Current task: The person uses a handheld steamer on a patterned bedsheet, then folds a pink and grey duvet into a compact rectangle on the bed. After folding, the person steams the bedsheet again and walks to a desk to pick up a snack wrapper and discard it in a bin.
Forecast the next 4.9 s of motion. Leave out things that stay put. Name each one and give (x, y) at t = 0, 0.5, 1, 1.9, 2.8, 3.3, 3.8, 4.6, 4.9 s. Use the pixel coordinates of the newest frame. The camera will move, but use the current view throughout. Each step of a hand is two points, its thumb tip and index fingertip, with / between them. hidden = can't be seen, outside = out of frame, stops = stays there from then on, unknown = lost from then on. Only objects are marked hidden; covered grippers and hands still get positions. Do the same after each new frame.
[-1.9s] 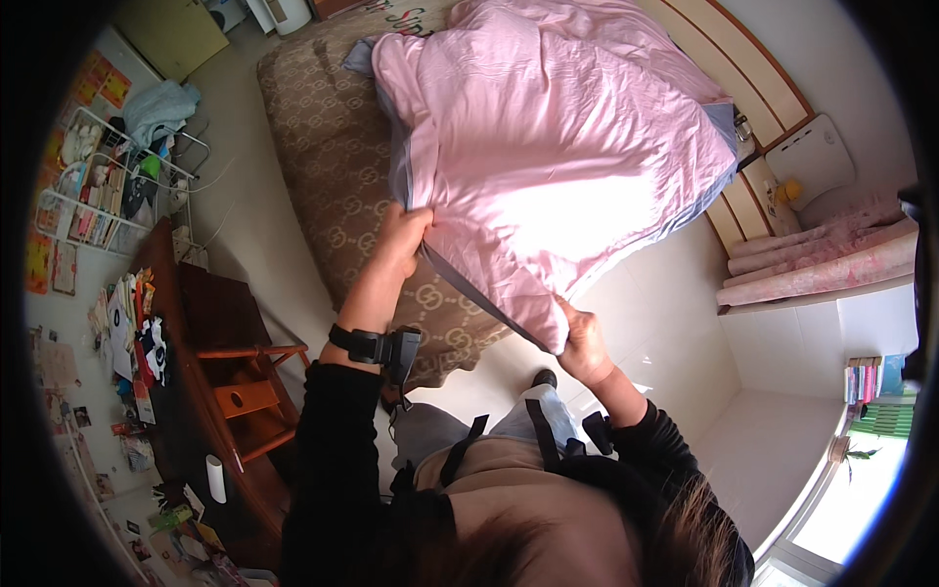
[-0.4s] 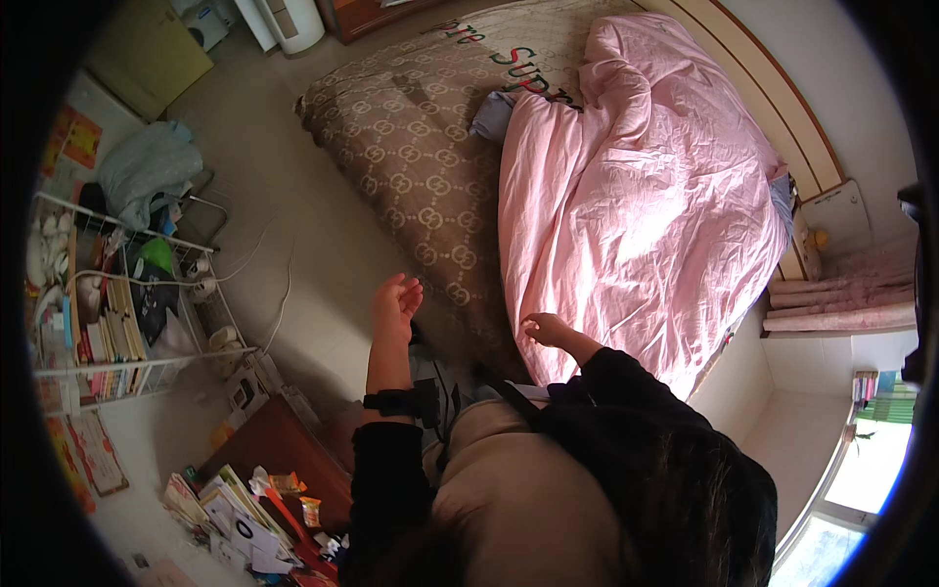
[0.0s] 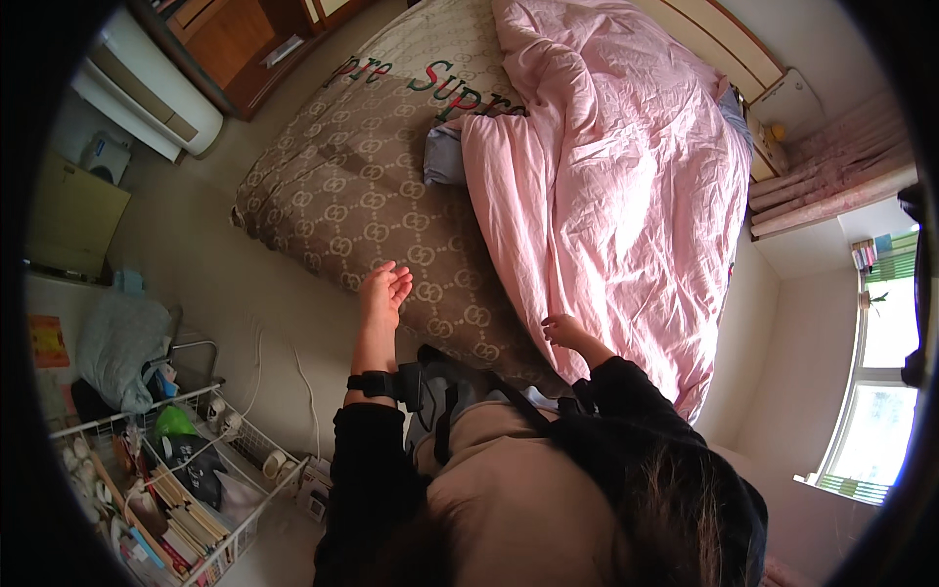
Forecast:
pink and grey duvet: (616, 169) (616, 169) (599, 191) (518, 127) (407, 136) (413, 163) (453, 153) (413, 225) (415, 221)
left hand: (394, 276)/(394, 263) (373, 231)/(369, 224) (379, 237)/(372, 232) (309, 177)/(324, 161) (238, 193)/(249, 191) (247, 219)/(253, 218) (251, 241)/(255, 238) (272, 254)/(275, 250) (260, 235)/(262, 232)
right hand: (543, 328)/(541, 324) (456, 219)/(459, 214) (468, 170)/(473, 171) (375, 304)/(371, 296) (329, 235)/(358, 242) (313, 235)/(315, 242) (318, 288)/(321, 296) (409, 319)/(418, 326) (410, 361)/(412, 374)

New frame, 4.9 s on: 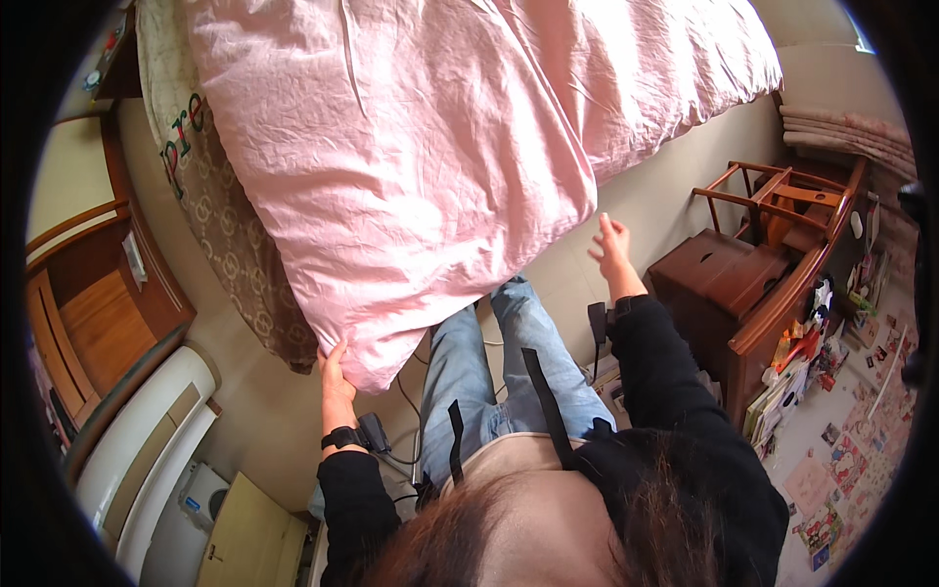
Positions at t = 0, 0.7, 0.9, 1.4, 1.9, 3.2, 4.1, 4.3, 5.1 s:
pink and grey duvet: (448, 103) (408, 37) (438, 33) outside outside outside outside outside outside
left hand: (350, 342)/(342, 336) (229, 417)/(224, 398) (246, 369)/(234, 362) (562, 191)/(558, 165) (660, 105)/(646, 99) (740, 88)/(719, 62) (765, 83)/(751, 74) (764, 83)/(750, 73) (573, 251)/(548, 250)
right hand: (601, 212)/(607, 220) (624, 120)/(606, 115) (591, 180)/(591, 187) (617, 157)/(596, 151) (688, 93)/(678, 87) (797, 101)/(798, 105) (799, 103)/(792, 101) (805, 88)/(793, 79) (596, 115)/(565, 69)

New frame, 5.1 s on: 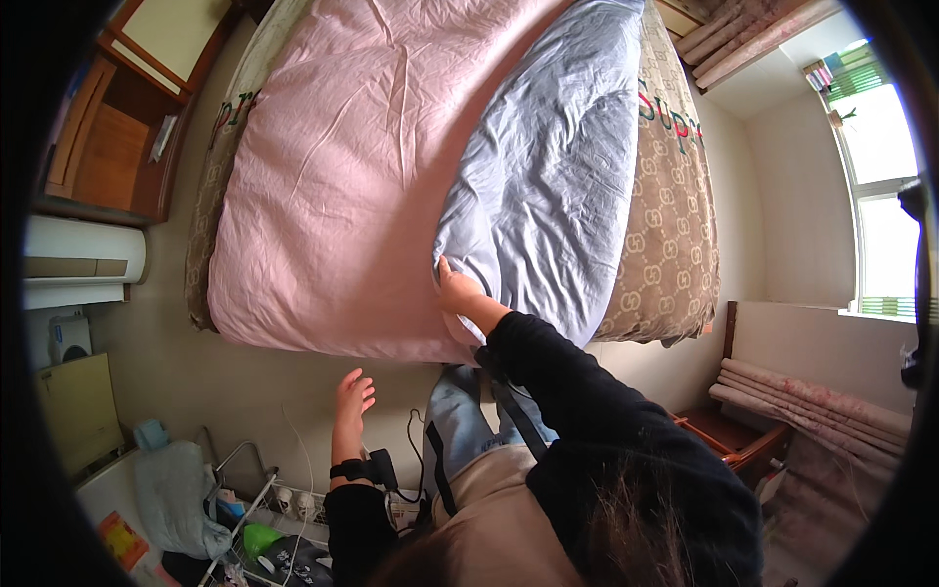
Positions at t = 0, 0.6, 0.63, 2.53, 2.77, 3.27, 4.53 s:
pink and grey duvet: (440, 161) (405, 194) (397, 196) (529, 236) (522, 237) (448, 63) (448, 63)
left hand: (370, 380)/(363, 370) (369, 344)/(368, 333) (362, 345)/(362, 335) (559, 350)/(563, 333) (530, 382)/(550, 357) (571, 326)/(576, 300) (783, 230)/(776, 226)
right hand: (442, 299)/(447, 253) (446, 299)/(451, 257) (439, 304)/(438, 260) (504, 432)/(502, 423) (516, 432)/(516, 422) (593, 349)/(591, 337) (802, 316)/(800, 311)

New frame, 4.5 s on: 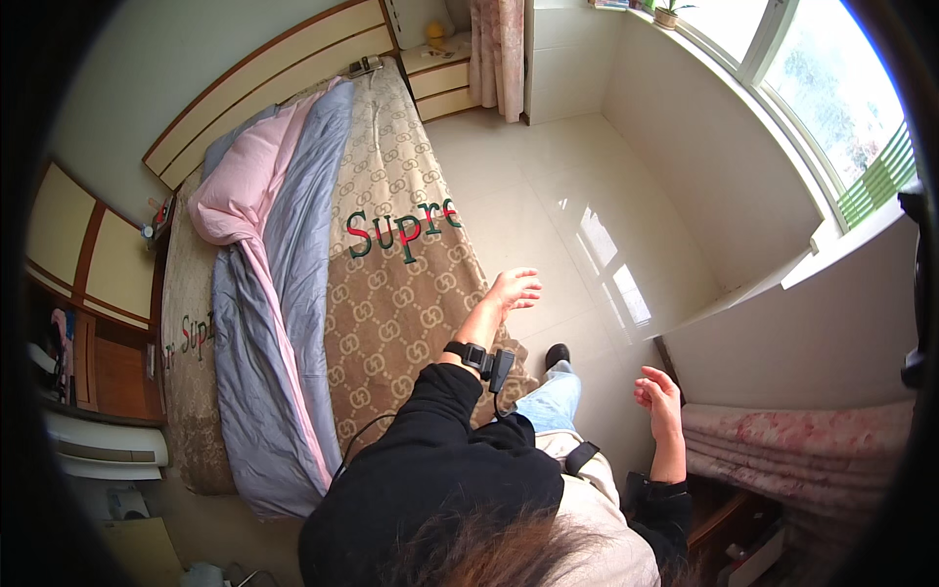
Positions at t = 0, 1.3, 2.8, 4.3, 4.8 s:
pink and grey duvet: (271, 271) (271, 271) (309, 150) (291, 146) (293, 156)
left hand: (536, 278)/(535, 274) (372, 137)/(372, 149) (363, 100)/(359, 117) (341, 151)/(340, 153) (335, 133)/(312, 146)
right hand: (646, 382)/(644, 370) (406, 96)/(403, 103) (346, 97)/(332, 114) (320, 73)/(315, 78) (310, 101)/(299, 104)

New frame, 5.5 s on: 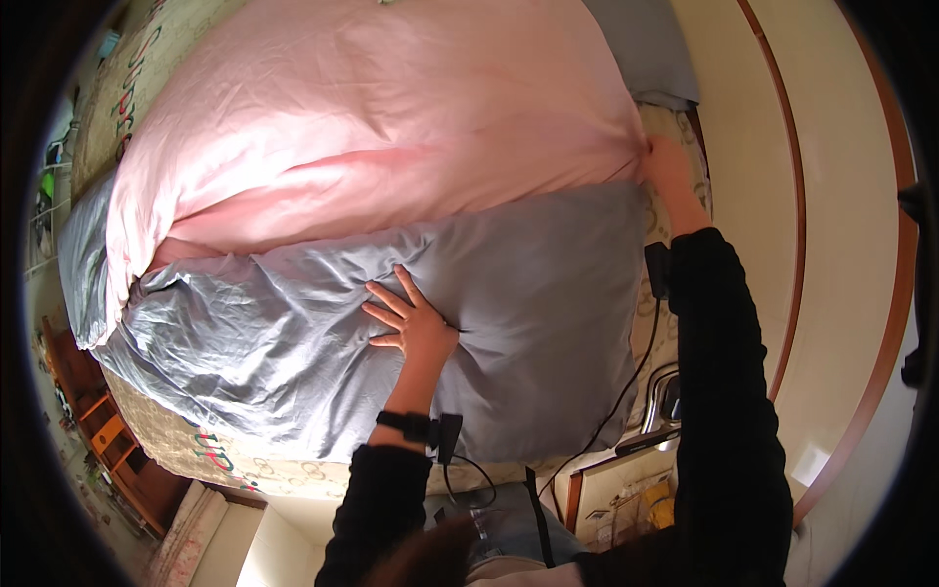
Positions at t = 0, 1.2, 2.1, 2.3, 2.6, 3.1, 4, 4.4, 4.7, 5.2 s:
pink and grey duvet: (374, 227) (332, 327) (304, 314) (321, 311) (313, 323) (306, 315) (305, 309) (291, 269) (291, 269) (261, 256)
left hand: (439, 328)/(394, 271) (299, 442)/(304, 424) (298, 417)/(309, 396) (277, 398)/(289, 384) (239, 375)/(258, 362) (215, 340)/(221, 327) (279, 438)/(285, 424) (213, 471)/(214, 454) (137, 443)/(136, 426) (168, 353)/(178, 341)
right hand: (633, 139)/(639, 133) (638, 350)/(634, 343) (586, 430)/(585, 422) (582, 424)/(596, 405) (538, 439)/(559, 418) (622, 420)/(631, 398) (580, 401)/(606, 362) (558, 394)/(562, 377) (221, 413)/(210, 403) (153, 304)/(162, 295)

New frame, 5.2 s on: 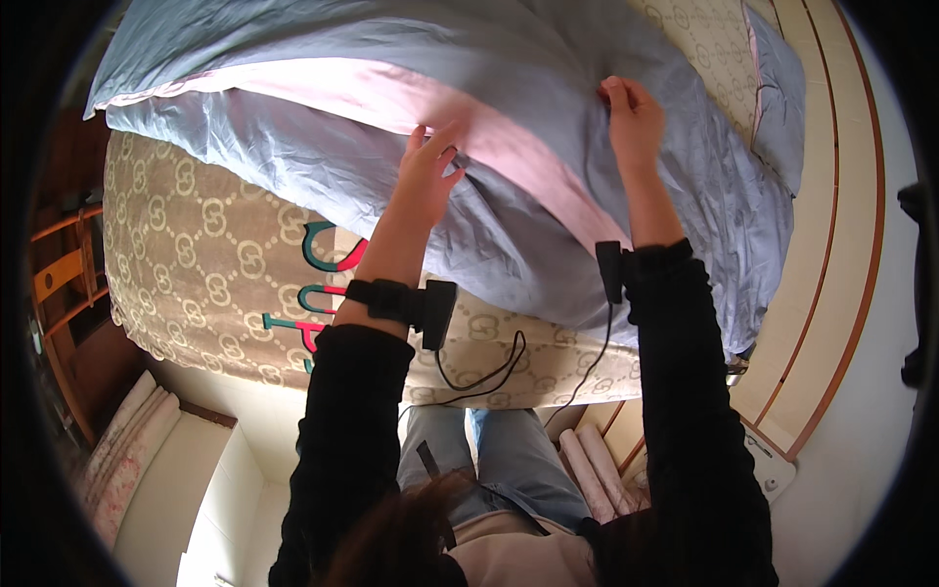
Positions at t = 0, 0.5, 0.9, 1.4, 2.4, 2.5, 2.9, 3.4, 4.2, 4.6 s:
pink and grey duvet: (477, 117) (458, 121) (458, 135) (448, 150) (508, 173) (513, 169) (550, 188) (586, 200) (606, 208) (570, 187)
left hand: (441, 128)/(440, 127) (461, 88)/(456, 88) (428, 141)/(413, 136) (405, 166)/(415, 165) (392, 195)/(394, 188) (419, 208)/(411, 198) (519, 261)/(517, 256) (584, 278)/(580, 273) (640, 299)/(639, 288) (636, 317)/(623, 296)
right hand: (612, 78)/(607, 80) (508, 145)/(514, 144) (509, 131)/(541, 116) (550, 55)/(544, 64) (532, 295)/(535, 268) (534, 311)/(539, 284) (722, 358)/(712, 358) (741, 341)/(741, 335) (792, 326)/(788, 312) (730, 319)/(719, 313)

